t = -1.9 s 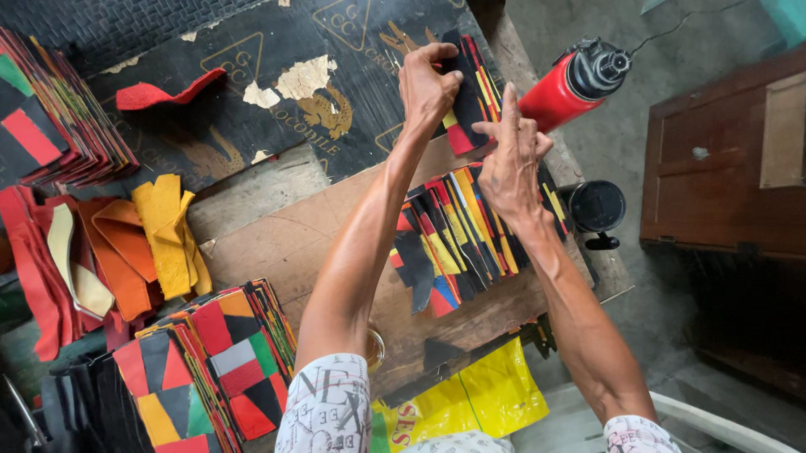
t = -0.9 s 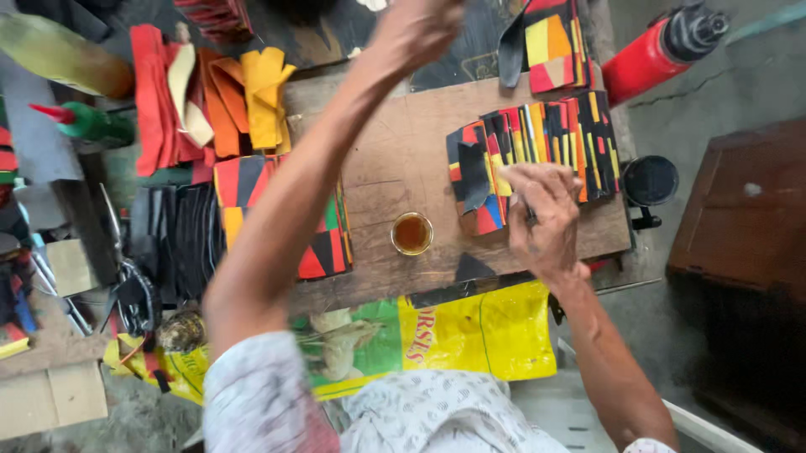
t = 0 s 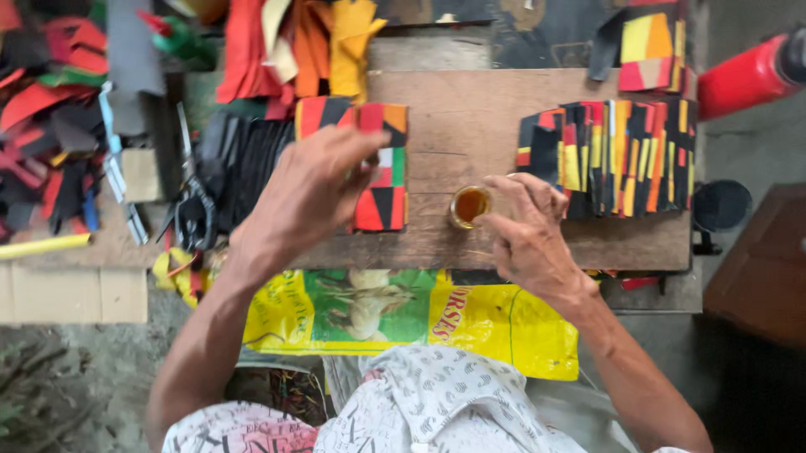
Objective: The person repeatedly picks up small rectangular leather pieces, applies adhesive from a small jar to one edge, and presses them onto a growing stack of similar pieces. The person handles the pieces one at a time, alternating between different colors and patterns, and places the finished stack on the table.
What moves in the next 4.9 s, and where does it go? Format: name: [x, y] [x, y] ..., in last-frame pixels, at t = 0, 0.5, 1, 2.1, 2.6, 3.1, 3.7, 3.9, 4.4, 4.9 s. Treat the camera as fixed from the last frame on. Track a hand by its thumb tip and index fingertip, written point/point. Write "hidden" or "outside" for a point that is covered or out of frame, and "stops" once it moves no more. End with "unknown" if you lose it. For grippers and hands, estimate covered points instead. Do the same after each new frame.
patchwork leather piece with pale grey patch: [383, 167] [383, 167] [365, 170] [416, 254] [444, 267] [439, 258] [434, 243] [432, 239] [432, 229] [428, 202]
left hand: [372, 173]/[383, 142] [363, 231]/[367, 209] [366, 232]/[365, 220] [403, 212]/[404, 174] [455, 262]/[449, 200] [451, 253]/[444, 191] [450, 243]/[433, 174] [447, 238]/[428, 170] [444, 229]/[419, 164] [457, 235]/[440, 172]
right hand: [503, 242]/[478, 223] [498, 230]/[474, 219] [497, 234]/[466, 214] [484, 212]/[476, 186] [486, 226]/[490, 188] [485, 244]/[481, 208] [473, 259]/[468, 224] [471, 265]/[467, 235] [475, 274]/[469, 247] [483, 267]/[478, 222]

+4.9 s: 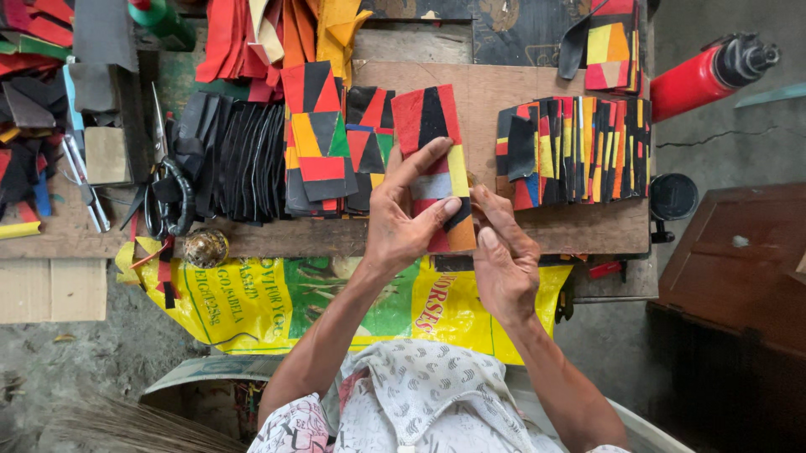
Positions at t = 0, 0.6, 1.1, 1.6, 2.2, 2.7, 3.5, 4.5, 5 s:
black leather strip: [572, 48] [572, 48] [572, 48] [572, 48] [572, 48] [572, 48] [572, 48] [616, 43] [623, 55]
patchwork leather piece with pale grey patch: [433, 170] [429, 163] [421, 156] [416, 154] [417, 158] [442, 180] outside [571, 7] [590, 22]
left hand: [460, 204]/[444, 143] [460, 201]/[437, 134] [457, 199]/[425, 127] [452, 196]/[418, 127] [449, 196]/[424, 131] [457, 210]/[447, 154] [542, 2]/outside [578, 21]/outside [592, 35]/[595, 13]
right hand: [486, 234]/[480, 191] [484, 237]/[477, 201] [483, 240]/[475, 206] [499, 244]/[484, 211] [486, 252]/[474, 219] [501, 245]/[484, 201] [625, 57]/[672, 11] [633, 31]/outside [634, 50]/outside

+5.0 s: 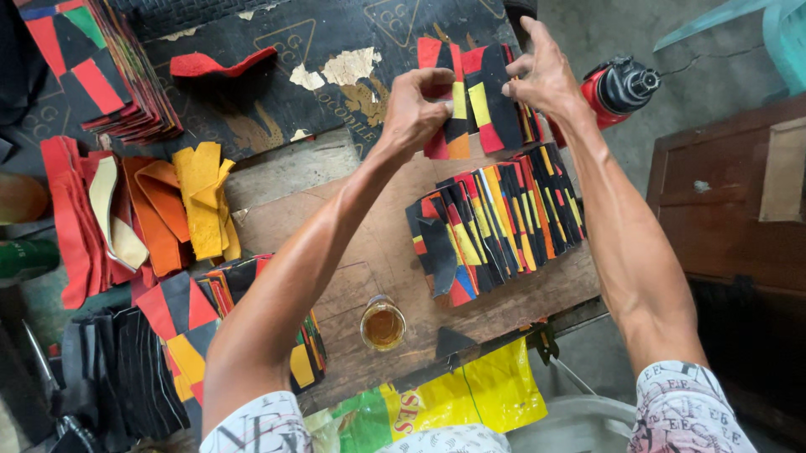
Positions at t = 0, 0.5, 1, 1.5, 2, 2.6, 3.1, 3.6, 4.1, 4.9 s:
patchwork leather piece with pale grey patch: [446, 98] [476, 97] [485, 97] [489, 96] [489, 101] [492, 102] [493, 100] [470, 110] stops
left hand: [455, 105]/[450, 77] [483, 105]/[480, 81] [491, 102]/[484, 81] [495, 102]/[485, 79] [487, 108]/[491, 92] [492, 115]/[497, 69] [494, 125]/[490, 65] [473, 101]/[474, 37] [368, 117]/[365, 54] [276, 203]/[265, 172]
right hand: [507, 91]/[526, 16] [506, 91]/[530, 22] [505, 92]/[529, 24] [510, 88]/[528, 26] [531, 96]/[542, 40] [509, 117]/[546, 37] [514, 127]/[547, 46] [513, 133]/[529, 50] [521, 115]/[518, 50] [461, 239]/[465, 230]

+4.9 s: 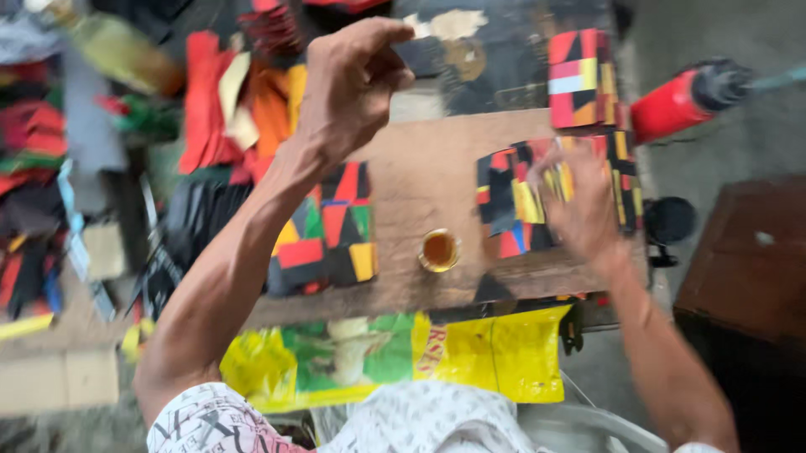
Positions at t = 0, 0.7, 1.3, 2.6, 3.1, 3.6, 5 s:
black leather strip: hidden hidden hidden [412, 307] [408, 305] [409, 303] [361, 269]
left hand: [404, 71]/[409, 34] [218, 272]/[202, 260] [218, 251]/[209, 248] [418, 316]/[408, 251] [416, 308]/[402, 241] [416, 306]/[403, 238] [376, 295]/[362, 245]
right hand: [536, 170]/[544, 161] [438, 272]/[424, 256] [436, 270]/[423, 256] [433, 279]/[434, 239] [430, 293]/[422, 258] [427, 292]/[421, 252] [460, 270]/[430, 250]

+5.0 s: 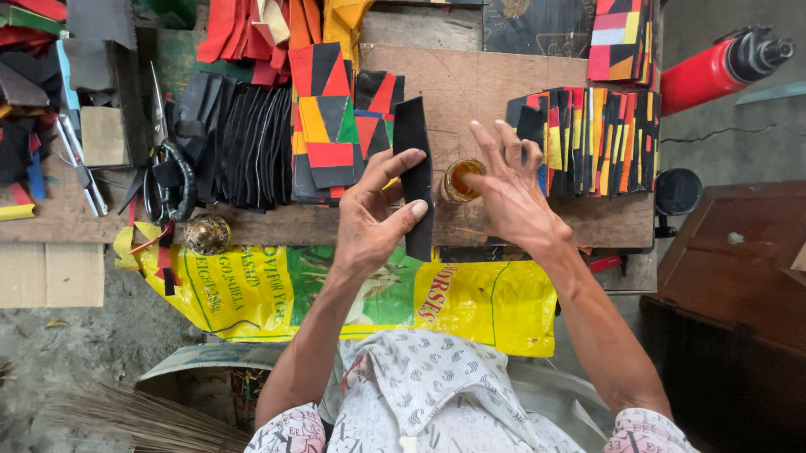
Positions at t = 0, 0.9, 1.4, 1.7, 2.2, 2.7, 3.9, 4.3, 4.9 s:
black leather strip: [414, 179] [456, 158] [452, 156] [452, 155] [448, 147] [448, 139] [462, 121] [504, 80] [638, 35]
left hand: [425, 206]/[418, 154] [464, 206]/[457, 139] [463, 205]/[456, 138] [463, 203]/[456, 138] [463, 198]/[451, 130] [467, 196]/[448, 119] [480, 179]/[448, 104] [515, 144]/[479, 57] [623, 69]/[630, 24]
right hand: [493, 212]/[466, 188] [481, 192]/[483, 146] [477, 200]/[472, 167] [488, 204]/[484, 181] [478, 217]/[472, 185] [481, 221]/[476, 188] [512, 220]/[504, 179] [541, 210]/[546, 172] [686, 89]/[728, 48]

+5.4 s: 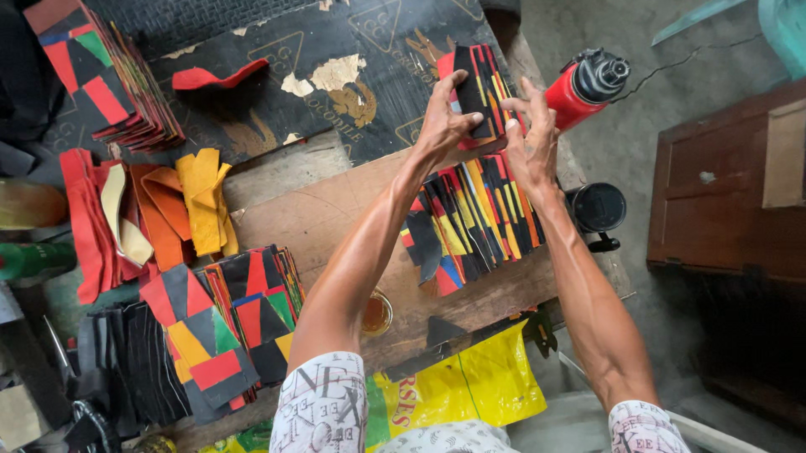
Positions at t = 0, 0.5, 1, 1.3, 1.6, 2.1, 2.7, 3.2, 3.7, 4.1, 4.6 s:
black leather strip: [471, 93] [476, 94] [476, 92] [447, 84] stops
patchwork leather piece with red, black and yellow patches: [200, 336] [200, 336] [200, 336] [200, 336] [200, 336] [200, 336] [200, 336] [170, 329] [136, 374] [229, 371] [319, 375]
left hand: [479, 117]/[464, 71] [485, 120]/[467, 70] [483, 129]/[455, 65] [452, 102]/[438, 48] [270, 124]/[249, 94] [220, 435]/[167, 403] [206, 419]/[182, 422] [208, 418]/[181, 410] outside [143, 416]/[108, 392] [300, 442]/[260, 365]
right hand: [514, 126]/[528, 80] [513, 119]/[515, 66] [492, 130]/[515, 63] [490, 136]/[496, 64] [490, 90]/[488, 31] [418, 197]/[403, 176] [372, 333]/[337, 330] [370, 344]/[341, 345] [377, 341]/[346, 345] [377, 337]/[350, 339] [318, 379]/[304, 341]

